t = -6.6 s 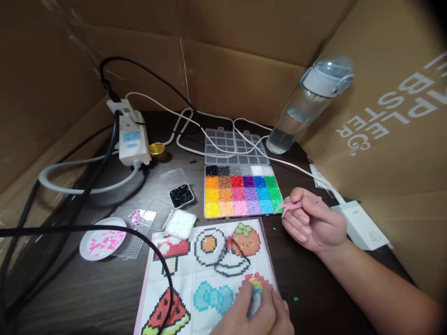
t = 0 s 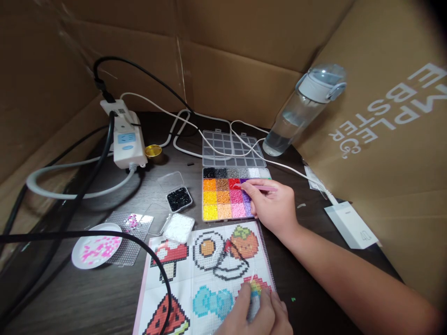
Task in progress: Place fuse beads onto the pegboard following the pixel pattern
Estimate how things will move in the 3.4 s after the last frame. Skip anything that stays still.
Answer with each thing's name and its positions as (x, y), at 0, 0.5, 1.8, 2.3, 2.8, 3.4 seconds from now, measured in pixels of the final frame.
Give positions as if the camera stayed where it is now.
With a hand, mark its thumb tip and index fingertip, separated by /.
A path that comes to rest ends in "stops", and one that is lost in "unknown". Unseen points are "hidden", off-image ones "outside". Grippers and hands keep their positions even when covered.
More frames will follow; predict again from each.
pink tweezers: (255, 187) (261, 187) (268, 247) (278, 232) (278, 215) (262, 240)
left hand: (270, 305)/(278, 302) (272, 307)/(279, 302) outside/(288, 316) (282, 330)/(285, 309) (275, 313)/(279, 302) (277, 320)/(285, 308)
right hand: (242, 183)/(242, 185) (246, 183)/(245, 185) (251, 247)/(248, 249) (263, 230)/(259, 233) (259, 211)/(253, 211) (248, 244)/(241, 246)

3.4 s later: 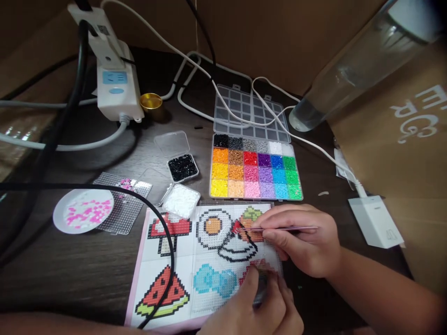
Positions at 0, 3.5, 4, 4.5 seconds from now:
pink tweezers: (283, 229) (289, 171) (312, 237) (285, 237)
right hand: (263, 230)/(255, 232) (267, 162)/(265, 163) (285, 226)/(278, 226) (263, 235)/(259, 233)

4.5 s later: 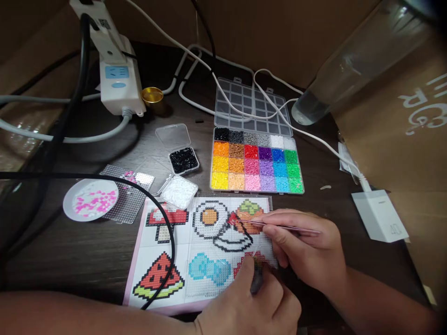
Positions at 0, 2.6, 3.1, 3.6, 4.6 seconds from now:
pink tweezers: (283, 227) (279, 139) (278, 140) (306, 142) (281, 230)
right hand: (262, 225)/(257, 223) (264, 142)/(259, 140) (262, 144)/(258, 142) (282, 147)/(278, 144) (260, 234)/(250, 229)

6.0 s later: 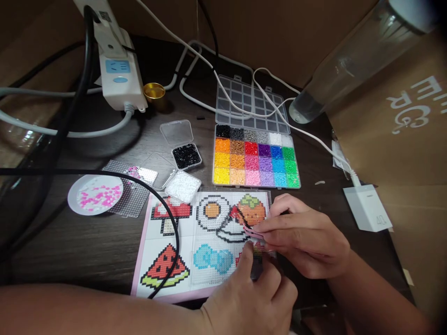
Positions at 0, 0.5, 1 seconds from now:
pink tweezers: (272, 241) (277, 239) (280, 236)
right hand: (273, 246)/(260, 249) (281, 249)/(269, 252) (283, 246)/(276, 239)

